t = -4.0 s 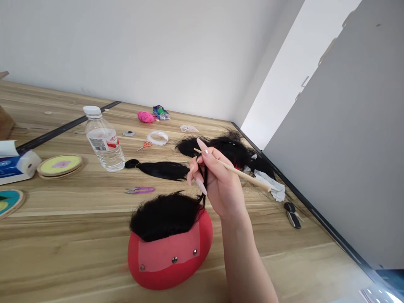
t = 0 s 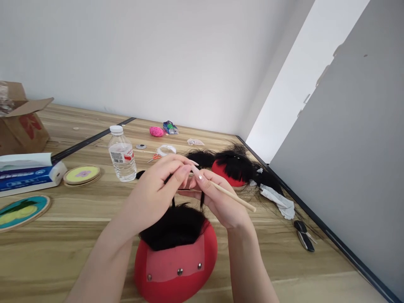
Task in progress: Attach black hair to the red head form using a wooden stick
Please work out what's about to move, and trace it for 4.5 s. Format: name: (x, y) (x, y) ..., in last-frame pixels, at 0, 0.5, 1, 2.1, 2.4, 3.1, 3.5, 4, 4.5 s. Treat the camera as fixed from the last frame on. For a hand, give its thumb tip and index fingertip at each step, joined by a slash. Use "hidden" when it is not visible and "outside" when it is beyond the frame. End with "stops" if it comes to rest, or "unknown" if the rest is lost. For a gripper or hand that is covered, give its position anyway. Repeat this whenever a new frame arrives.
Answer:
wooden stick: (230, 194) (216, 197) (201, 211) (191, 227) (198, 226) (225, 233) (195, 247) (194, 241) (193, 238)
thin strand of black hair: (186, 178) (163, 173) (138, 172) hidden hidden hidden hidden hidden hidden
left hand: (190, 166)/(190, 182) (165, 147)/(159, 164) (139, 152)/(140, 171) (145, 200)/(148, 216) (125, 210)/(134, 222) (153, 230)/(164, 245) (149, 208)/(151, 224) (141, 209)/(147, 225) (139, 209)/(145, 224)
right hand: (197, 173)/(191, 187) (181, 181)/(178, 197) (175, 208)/(177, 205) (165, 237)/(169, 217) (174, 219)/(172, 218) (205, 216)/(199, 213) (168, 247)/(175, 222) (165, 245)/(176, 214) (163, 246)/(176, 213)

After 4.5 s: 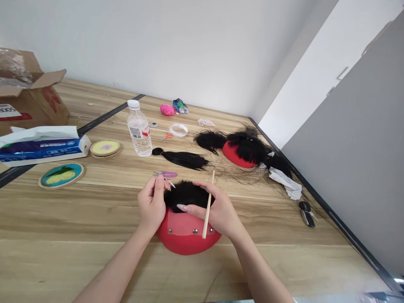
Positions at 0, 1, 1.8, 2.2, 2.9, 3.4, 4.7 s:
right hand: (184, 208)/(192, 184) (184, 211)/(190, 182) (182, 210)/(188, 181) (187, 196)/(189, 182) (183, 212)/(189, 180) (182, 210)/(191, 180) (188, 195)/(190, 183)

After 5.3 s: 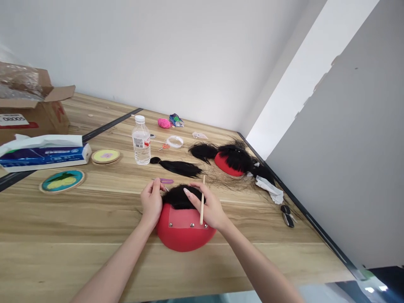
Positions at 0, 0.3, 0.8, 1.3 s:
right hand: (186, 195)/(188, 185) (183, 202)/(189, 188) (181, 208)/(189, 188) (190, 193)/(189, 189)

